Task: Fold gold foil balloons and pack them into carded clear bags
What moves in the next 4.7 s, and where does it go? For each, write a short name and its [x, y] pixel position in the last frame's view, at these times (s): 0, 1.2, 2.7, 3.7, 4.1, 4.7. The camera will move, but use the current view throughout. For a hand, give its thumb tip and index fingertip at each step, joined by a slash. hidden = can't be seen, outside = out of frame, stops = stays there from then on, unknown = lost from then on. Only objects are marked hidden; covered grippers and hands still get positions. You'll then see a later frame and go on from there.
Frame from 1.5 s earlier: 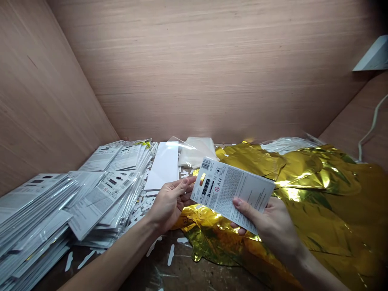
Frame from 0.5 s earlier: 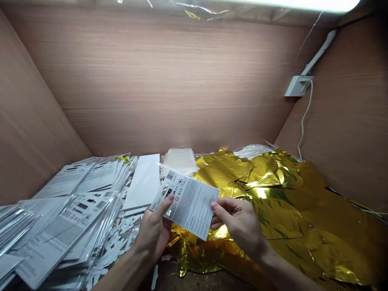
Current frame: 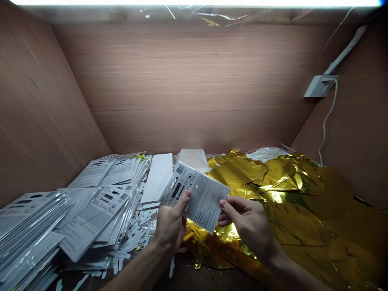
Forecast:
carded clear balloon bag: [195, 196] [194, 198] [187, 198] [189, 201] [185, 191] [191, 196]
thin white straw: hidden hidden hidden [226, 174] [222, 167] [226, 179]
left hand: [193, 191]/[191, 186] [201, 198]/[197, 192] [185, 192]/[184, 188] [185, 192]/[191, 189] [178, 191]/[182, 184] [188, 196]/[188, 189]

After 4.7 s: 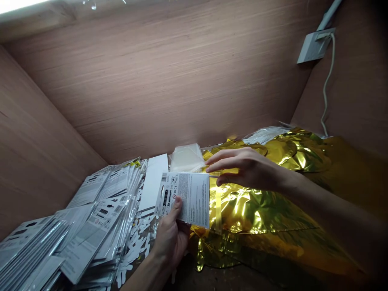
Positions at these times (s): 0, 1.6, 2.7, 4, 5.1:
carded clear balloon bag: [185, 198] [188, 181] [187, 180] [194, 193] [182, 190]
left hand: [181, 199]/[182, 191] [193, 201]/[194, 194] [190, 199]/[190, 195] [198, 216]/[198, 224] [188, 209]/[187, 190]
right hand: [215, 182]/[207, 175] [194, 210]/[191, 215] [235, 150]/[234, 151] [219, 199]/[217, 203] [207, 204]/[201, 205]

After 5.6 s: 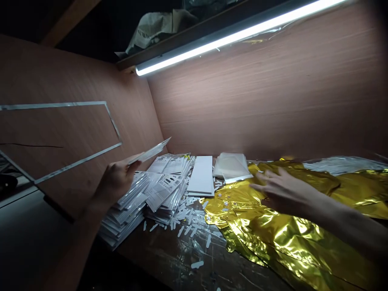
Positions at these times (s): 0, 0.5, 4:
carded clear balloon bag: [147, 154] [127, 181] hidden
left hand: [144, 163]/[143, 165] [118, 192]/[129, 181] [328, 290]/[332, 255]
right hand: [257, 190]/[259, 194] [249, 151]/[248, 148] outside

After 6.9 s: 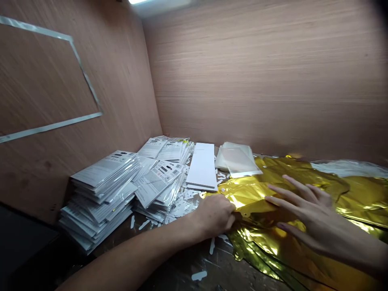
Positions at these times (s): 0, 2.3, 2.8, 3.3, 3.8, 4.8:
gold foil balloon: [258, 210] [247, 207] [250, 210] [216, 222] stops
stack of packed balloon bags: [102, 192] [102, 192] [102, 192] [105, 196] [105, 194] [110, 192]
left hand: [233, 217]/[231, 221] [240, 218]/[241, 211] [242, 207]/[238, 208] [109, 186]/[104, 175] [85, 179]/[91, 172] [79, 191]/[86, 176]

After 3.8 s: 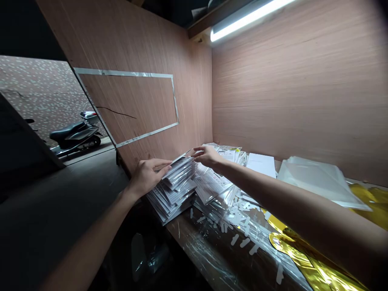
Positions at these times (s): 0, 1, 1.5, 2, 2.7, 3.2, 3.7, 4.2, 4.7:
left hand: [171, 166]/[172, 162] [166, 174]/[168, 165] [166, 175]/[169, 166] [166, 176]/[168, 166] [166, 176]/[167, 167] stops
right hand: [194, 161]/[192, 151] [189, 152]/[191, 151] [191, 155]/[192, 154] [192, 158]/[194, 157] [191, 155]/[193, 156] [190, 154]/[191, 155] [191, 154]/[192, 155] [193, 156]/[194, 159] [192, 160]/[193, 157]

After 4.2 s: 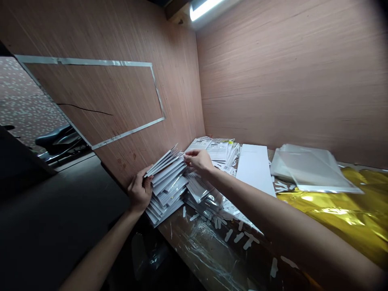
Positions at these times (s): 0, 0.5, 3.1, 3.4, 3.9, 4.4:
carded clear balloon bag: [159, 162] [160, 162] [180, 154] stops
gold foil balloon: hidden hidden [364, 251] [361, 243] [340, 233] [332, 224]
stack of packed balloon bags: [166, 181] [167, 181] [180, 171] stops
left hand: [152, 177]/[151, 168] [152, 176]/[151, 168] [320, 243]/[342, 233] [342, 255]/[353, 246] [323, 243]/[321, 212] [298, 222]/[302, 205]
right hand: [183, 153]/[184, 155] [182, 157]/[184, 153] [370, 275]/[353, 247] [348, 254]/[332, 242] [347, 248]/[353, 261] [359, 248]/[332, 232]

